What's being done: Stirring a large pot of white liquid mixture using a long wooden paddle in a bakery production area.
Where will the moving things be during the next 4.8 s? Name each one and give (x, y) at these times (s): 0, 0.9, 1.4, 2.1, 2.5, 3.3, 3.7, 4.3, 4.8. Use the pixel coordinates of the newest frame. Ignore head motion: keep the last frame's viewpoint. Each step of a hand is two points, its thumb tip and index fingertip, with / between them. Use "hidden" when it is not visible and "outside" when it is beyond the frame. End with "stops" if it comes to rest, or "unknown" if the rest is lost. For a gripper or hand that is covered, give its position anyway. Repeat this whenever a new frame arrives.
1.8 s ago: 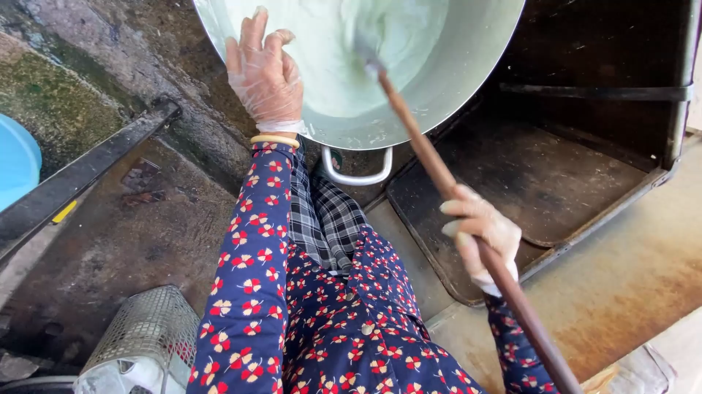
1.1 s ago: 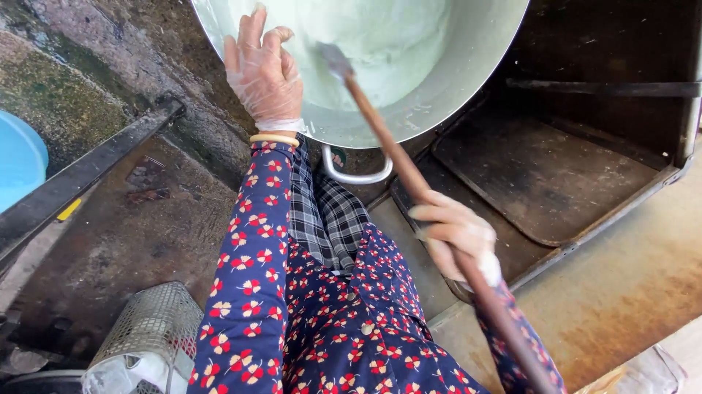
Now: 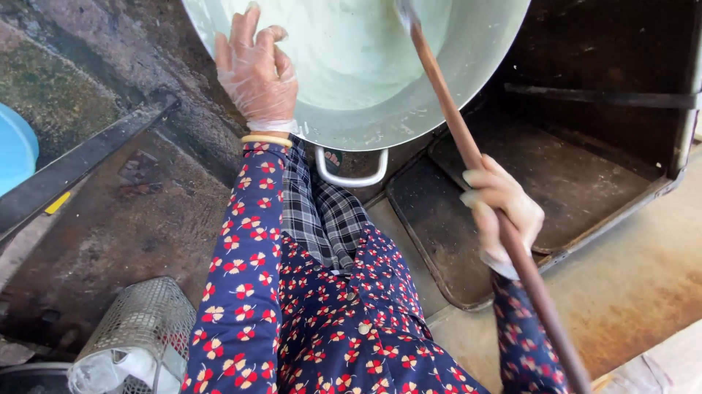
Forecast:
long wooden stirring paddle: (474, 162) (477, 193) (471, 132) (449, 134) (423, 188) (393, 167) (465, 198) (431, 205) (469, 181)
left hand: (267, 53)/(279, 38) (262, 55)/(273, 40) (260, 53)/(272, 39) (309, 72)/(306, 67) (295, 74)/(302, 61) (292, 77)/(304, 62) (300, 75)/(304, 60) (303, 57)/(311, 63) (307, 67)/(317, 64)
right hand: (478, 205)/(466, 201) (516, 232)/(484, 237) (481, 173)/(462, 173) (437, 172)/(432, 169) (435, 230)/(422, 224) (397, 209)/(388, 209) (470, 239)/(456, 236) (437, 250)/(429, 248) (470, 218)/(460, 223)

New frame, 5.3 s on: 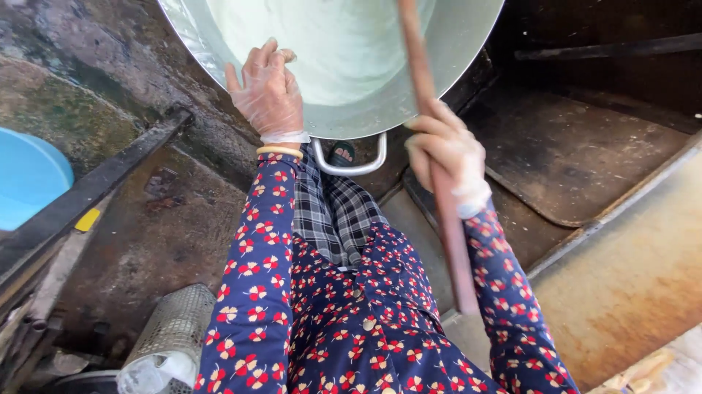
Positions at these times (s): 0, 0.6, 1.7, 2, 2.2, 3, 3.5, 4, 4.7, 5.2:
long wooden stirring paddle: (427, 107) (391, 104) (446, 167) (382, 112) (464, 131) (454, 166) (460, 85) (401, 138) (589, 80) (375, 78)
right hand: (415, 139)/(412, 147) (385, 142)/(393, 149) (467, 203)/(451, 211) (382, 154)/(388, 158) (471, 168)/(457, 170) (470, 209)/(462, 214) (458, 114)/(453, 117) (426, 162)/(408, 166) (660, 52)/(619, 78) (373, 112)/(373, 103)

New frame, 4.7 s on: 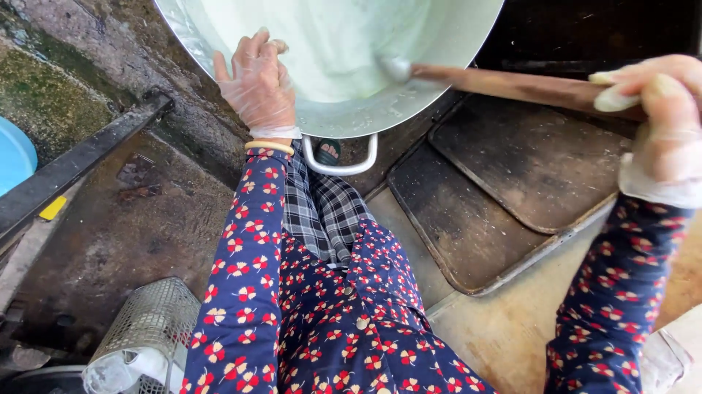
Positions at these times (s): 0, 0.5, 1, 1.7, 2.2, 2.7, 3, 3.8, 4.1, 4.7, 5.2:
long wooden stirring paddle: (587, 96) (378, 79) (547, 127) (499, 91) (416, 138) (497, 107) (492, 163) (451, 172) (391, 119) (386, 123) (383, 160)
left hand: (281, 52)/(286, 51) (273, 63)/(281, 49) (277, 63)/(285, 47) (283, 63)/(293, 47) (279, 63)/(285, 48) (284, 69)/(291, 54) (277, 68)/(286, 46) (274, 59)/(283, 50) (272, 64)/(281, 51) (268, 65)/(280, 48) (266, 68)/(278, 48)
right hand: (657, 75)/(615, 97) (375, 114)/(374, 104) (598, 112)/(555, 137) (476, 98)/(514, 121) (429, 153)/(408, 146) (509, 124)/(489, 125) (523, 173)/(494, 183) (457, 210)/(438, 199) (381, 167)/(377, 150) (384, 173)/(381, 164) (388, 205)/(378, 201)

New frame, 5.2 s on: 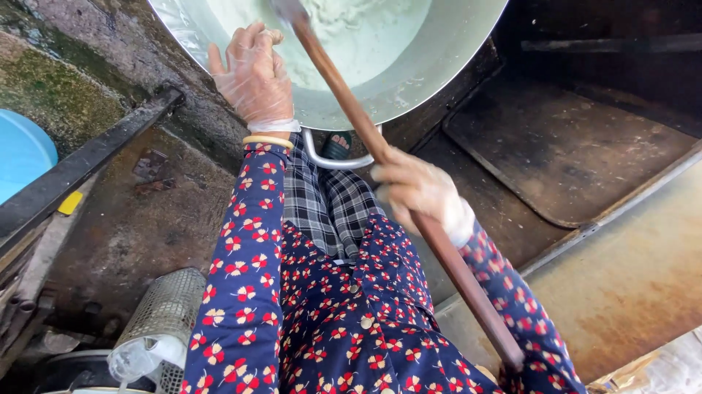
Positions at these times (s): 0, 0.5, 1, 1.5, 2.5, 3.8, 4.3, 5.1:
long wooden stirring paddle: (385, 156) (444, 174) (455, 134) (415, 121) (460, 172) (343, 90) (406, 65) (447, 110)
left hand: (266, 60)/(277, 38) (276, 50)/(285, 39) (274, 55)/(283, 34) (293, 71)/(307, 63) (368, 155)/(371, 131) (364, 100)/(363, 104) (430, 86)/(419, 82) (442, 139)/(442, 122)
right hand: (390, 204)/(380, 200) (457, 217)/(441, 214) (454, 183)/(442, 178) (399, 151)/(400, 153) (462, 210)/(452, 209) (267, 307)/(222, 252) (412, 284)/(377, 265) (417, 381)/(422, 354)

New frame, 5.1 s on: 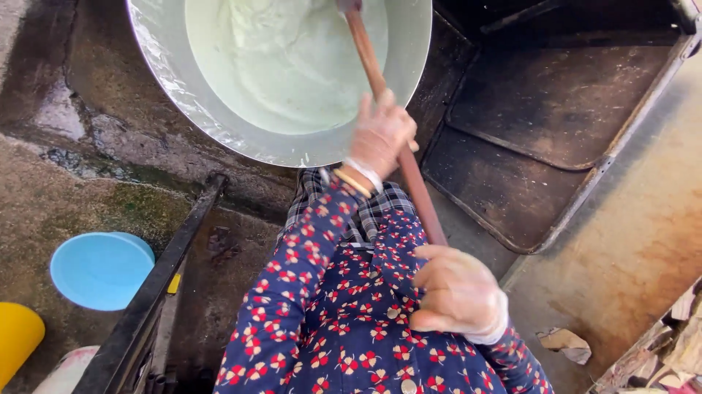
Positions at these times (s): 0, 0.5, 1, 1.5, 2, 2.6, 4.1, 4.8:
long wooden stirring paddle: (394, 126) (364, 168) (426, 188) (415, 130) (351, 112) (377, 181) (417, 110) (364, 148)
left hand: (416, 143)/(408, 131) (376, 155)/(356, 152) (430, 165)/(414, 166) (415, 133)/(421, 117) (361, 91)/(360, 96) (319, 147)/(299, 120) (278, 133)/(279, 112) (276, 131)/(277, 113)
right hand: (417, 323)/(426, 308) (457, 331)/(439, 320) (583, 380)/(544, 354) (553, 298)/(504, 292) (453, 256)/(420, 253) (405, 244)/(395, 231) (415, 124)/(416, 139) (373, 181)/(367, 165)

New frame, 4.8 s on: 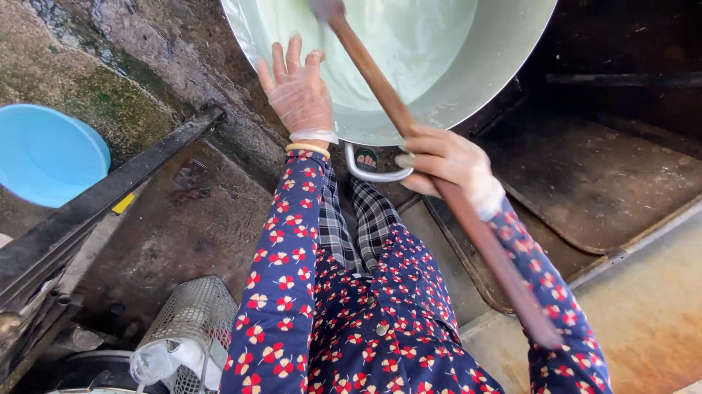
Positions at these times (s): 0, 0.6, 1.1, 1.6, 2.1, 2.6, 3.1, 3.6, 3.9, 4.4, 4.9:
long wooden stirring paddle: (416, 138) (594, 144) (416, 113) (549, 145) (408, 114) (537, 162) (411, 118) (564, 154) (446, 150) (492, 93) (476, 159)
right hand: (409, 181)/(410, 160) (651, 162)/(607, 141) (416, 130)/(412, 120) (555, 156)/(547, 150) (409, 127)/(401, 122) (550, 178)/(528, 176) (405, 136)/(398, 122) (575, 164)/(556, 162) (459, 154)/(436, 159) (478, 115)/(472, 104) (496, 167)/(468, 173)

